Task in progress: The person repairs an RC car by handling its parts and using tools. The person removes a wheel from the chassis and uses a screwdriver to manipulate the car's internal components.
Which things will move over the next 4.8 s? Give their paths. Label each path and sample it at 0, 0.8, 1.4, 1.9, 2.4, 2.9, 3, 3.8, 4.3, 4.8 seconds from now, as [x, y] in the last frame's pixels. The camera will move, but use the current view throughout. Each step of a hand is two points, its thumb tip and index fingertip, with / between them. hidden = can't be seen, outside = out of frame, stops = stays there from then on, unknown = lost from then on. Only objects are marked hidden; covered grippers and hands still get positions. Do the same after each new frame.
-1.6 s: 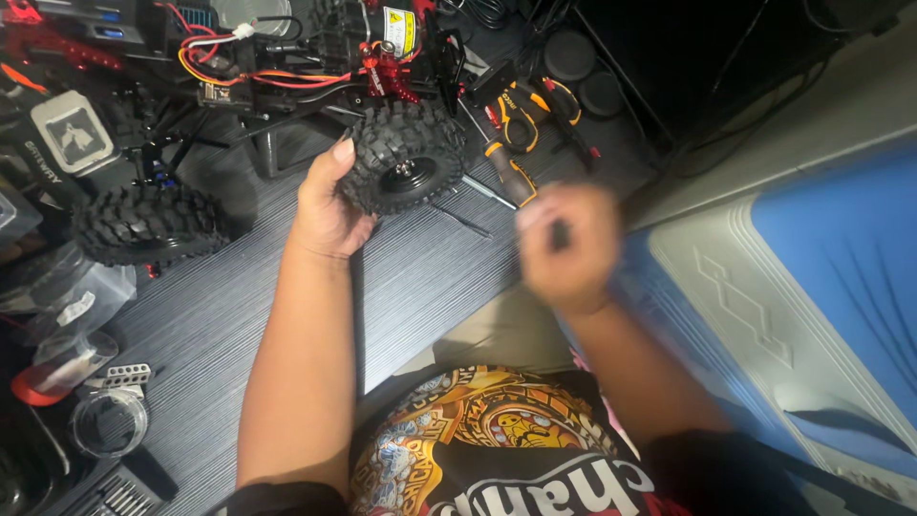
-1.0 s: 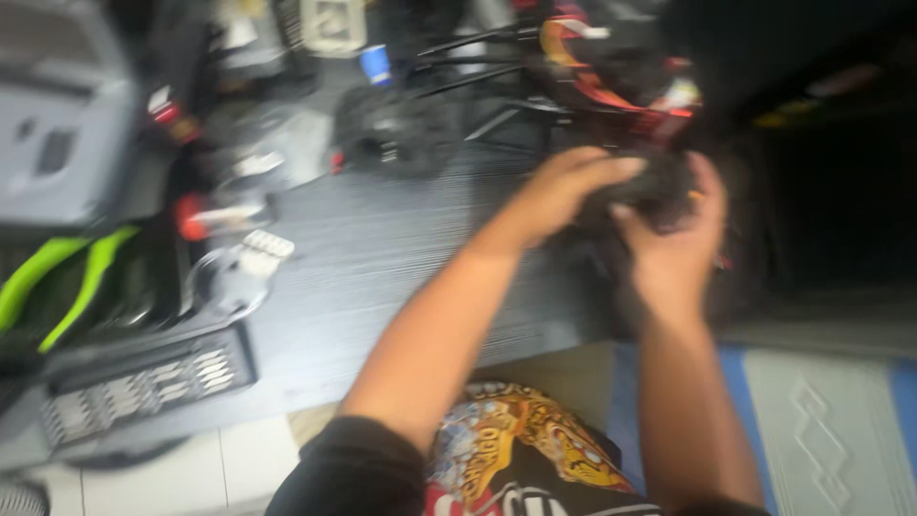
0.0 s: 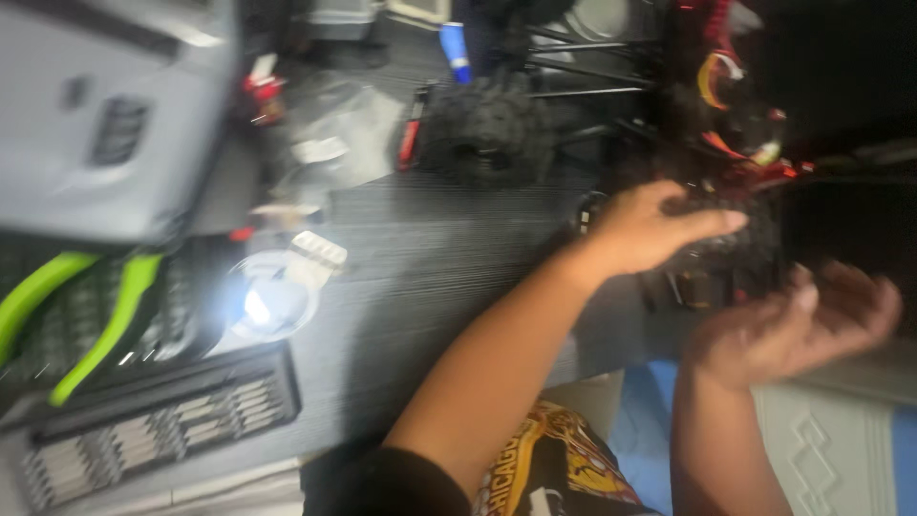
RC crawler car chassis with wheels: [709, 86] [659, 96] [692, 118] [763, 124] [763, 143] [723, 141] [732, 139] [687, 114] [663, 111] [664, 107]
small silver cross wrench: hidden hidden hidden hidden hidden hidden hidden [731, 325] [733, 306] [719, 332]
shallow clear round plastic lid: [598, 215] [598, 215] [598, 215] [598, 215] [596, 261] [560, 255] [553, 254] [489, 243] stops
left hand: [744, 225]/[714, 219] [698, 238]/[679, 225] [692, 209]/[699, 204] [719, 155]/[726, 170] [739, 177]/[752, 180] [739, 169]/[758, 187] [763, 172]/[779, 196] [707, 192]/[727, 207] [680, 206]/[704, 222] [686, 206]/[713, 216]
right hand: [787, 302]/[877, 292] [833, 225]/[772, 191] [828, 176]/[802, 148] [852, 192]/[769, 173] [625, 287]/[637, 270] [563, 260]/[561, 246] [534, 267]/[534, 254] [729, 343]/[734, 331] [736, 323]/[757, 311] [726, 340]/[752, 325]

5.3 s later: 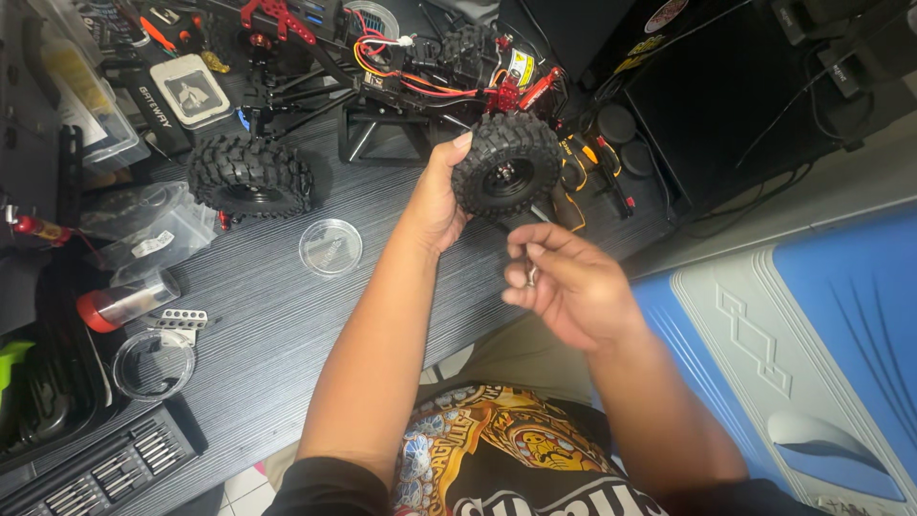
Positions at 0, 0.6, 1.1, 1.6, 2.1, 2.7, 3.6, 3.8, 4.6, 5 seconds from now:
small silver cross wrench: [532, 272] [566, 251] [547, 210] [516, 183] [501, 182] [506, 194] [510, 193] [511, 196] [520, 192] [522, 183]
right hand: [538, 248]/[517, 237] [537, 245]/[532, 228] [547, 222]/[543, 196] [523, 201]/[525, 183] [505, 206]/[496, 186] [499, 204]/[515, 189] [503, 198]/[521, 198] [514, 206]/[520, 203] [508, 203]/[521, 194] [514, 192]/[528, 190]

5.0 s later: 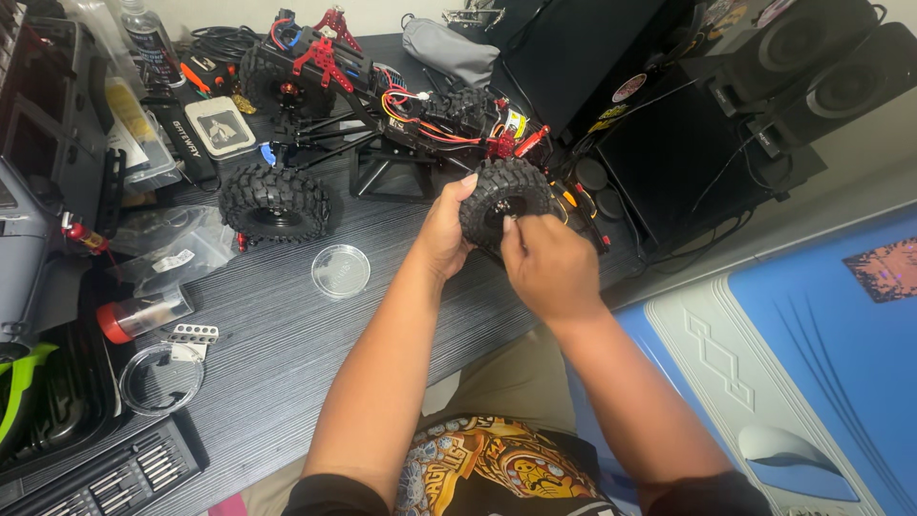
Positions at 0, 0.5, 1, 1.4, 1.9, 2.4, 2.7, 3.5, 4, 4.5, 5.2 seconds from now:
left hand: [468, 178]/[501, 181] [467, 175]/[501, 177] [469, 175]/[503, 187] [467, 179]/[499, 182] [467, 179]/[500, 182] [465, 180]/[499, 183] [467, 180]/[500, 183] [466, 181]/[498, 183] [465, 182]/[495, 187] [465, 183]/[494, 191] [450, 188]/[484, 187]
right hand: [505, 224]/[516, 224] [500, 230]/[520, 214] [506, 219]/[508, 235] [501, 225]/[514, 220] [504, 231]/[520, 225] [499, 232]/[516, 217] [493, 231]/[508, 218] [496, 219]/[518, 242] [510, 208]/[497, 240] [516, 207]/[495, 238] [501, 226]/[517, 248]

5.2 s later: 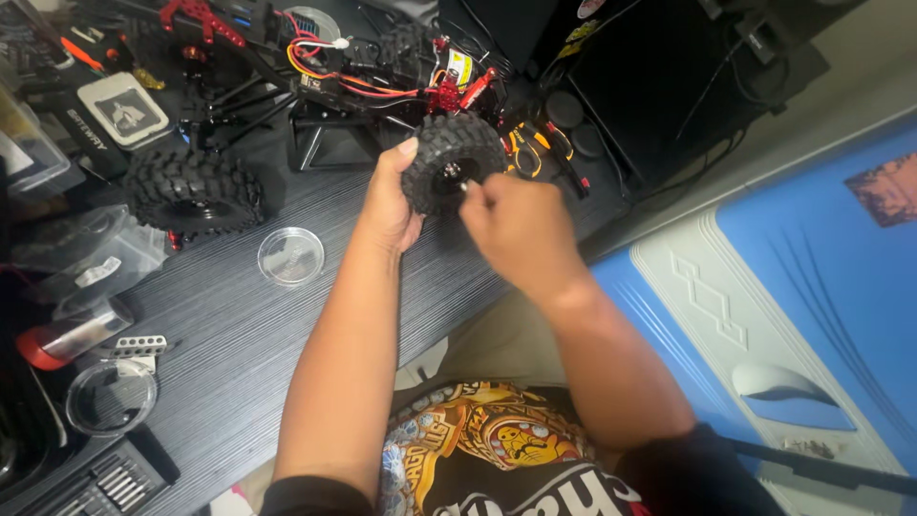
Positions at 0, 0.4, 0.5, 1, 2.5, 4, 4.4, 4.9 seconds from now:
RC crawler car chassis with wheels: [315, 75] [319, 80] [309, 98] [334, 90] [306, 94] [305, 106] [332, 126] [348, 129]
small silver cross wrench: [464, 185] [298, 276] hidden hidden [213, 305] stops
black car work stand: [332, 140] [332, 140] [332, 140] [332, 140] [332, 143] [319, 216] outside outside
left hand: [407, 144]/[447, 138] [409, 151]/[436, 150] [402, 151]/[428, 149] [419, 157]/[446, 156] [363, 140]/[275, 125] [345, 239]/[259, 203] outside outside
right hand: [466, 186]/[487, 208] [320, 281]/[324, 275] [280, 283]/[285, 277] [195, 302]/[218, 297] [455, 109]/[435, 108] [460, 80]/[444, 95] [468, 140]/[459, 130] [474, 144]/[463, 130]

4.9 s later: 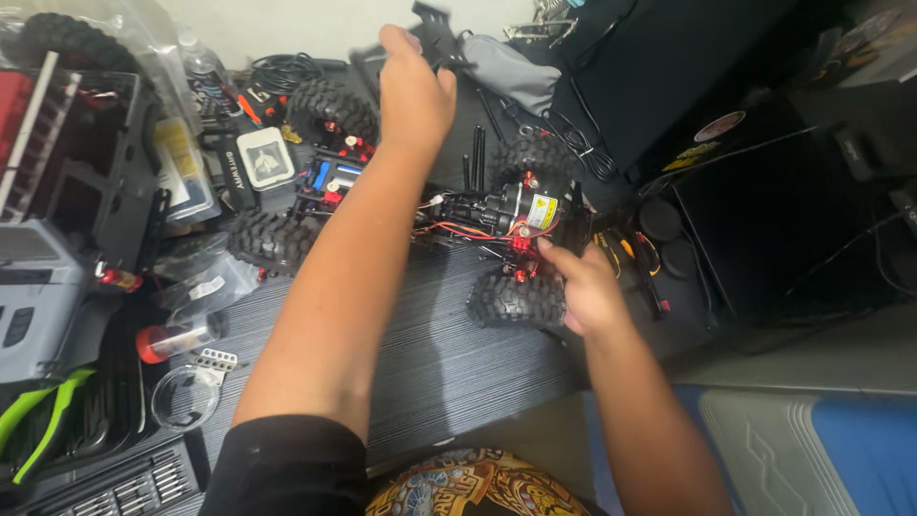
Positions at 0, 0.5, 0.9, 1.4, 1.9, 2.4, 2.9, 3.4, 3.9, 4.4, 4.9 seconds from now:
RC crawler car chassis with wheels: [427, 212] [423, 216] [413, 209] [407, 218] [390, 223] [357, 292] [363, 290] [363, 295] [342, 286] stops
black car work stand: [423, 57] [427, 92] [433, 134] stops
orange and black screwdriver: [583, 297] [583, 297] [583, 297] [583, 297] [583, 297] [583, 297] [583, 297] [583, 297] [583, 297] [564, 249] [544, 252]
bunch of black link rods: [476, 158] [476, 158] [476, 158] [476, 158] [476, 158] [476, 158] [476, 158] [476, 158] [476, 158] [476, 158] [469, 181]
left hand: [442, 67]/[407, 37] [441, 99]/[395, 78] [315, 252]/[314, 253] [373, 190]/[369, 184] [356, 201]/[337, 192] [336, 298]/[305, 286] [349, 295]/[326, 286] [356, 283]/[343, 274] [342, 278]/[340, 260] [334, 275]/[338, 260] [339, 271]/[335, 254]
right hand: [545, 245]/[537, 226] [543, 243]/[534, 226] [533, 238]/[526, 215] [530, 237]/[521, 221] [540, 233]/[516, 217] [524, 279]/[513, 261] [514, 281]/[495, 274] [555, 266]/[516, 258] [540, 320]/[546, 314] [533, 256]/[535, 252] [470, 241]/[460, 206]

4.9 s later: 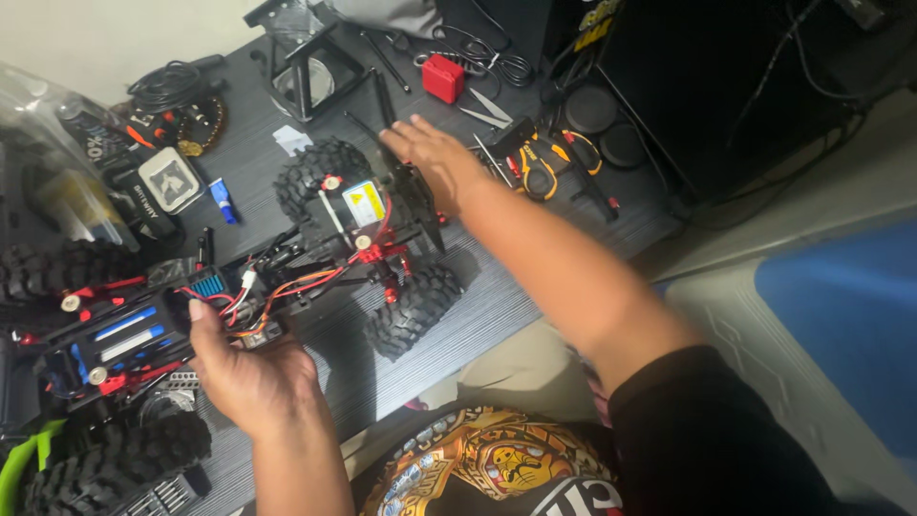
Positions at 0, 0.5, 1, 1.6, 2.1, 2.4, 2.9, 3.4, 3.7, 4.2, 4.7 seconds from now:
RC crawler car chassis with wheels: [236, 294] [252, 282] [268, 283] [310, 233] [298, 253] [300, 257] [279, 259] [286, 263] [291, 265] [309, 271] [297, 284]
bunch of black link rods: [375, 115] [402, 112] [402, 112] hidden hidden hidden hidden hidden hidden hidden hidden
left hand: [194, 306]/[195, 282] [209, 297]/[211, 284] [222, 292]/[212, 281] [250, 254]/[227, 247] [243, 290]/[223, 281] [246, 289]/[231, 277] [234, 284]/[220, 273] [266, 307]/[287, 281] [352, 311]/[361, 277] [448, 333]/[426, 284] [445, 343]/[411, 291]
right hand: [403, 184]/[380, 145] [468, 135]/[459, 99] [412, 191]/[386, 211] [458, 138]/[445, 149] [457, 127]/[436, 137] [449, 136]/[431, 138] [430, 151]/[418, 178] [440, 160]/[412, 165] [491, 245]/[476, 191] [476, 306]/[485, 243] [495, 304]/[501, 244]

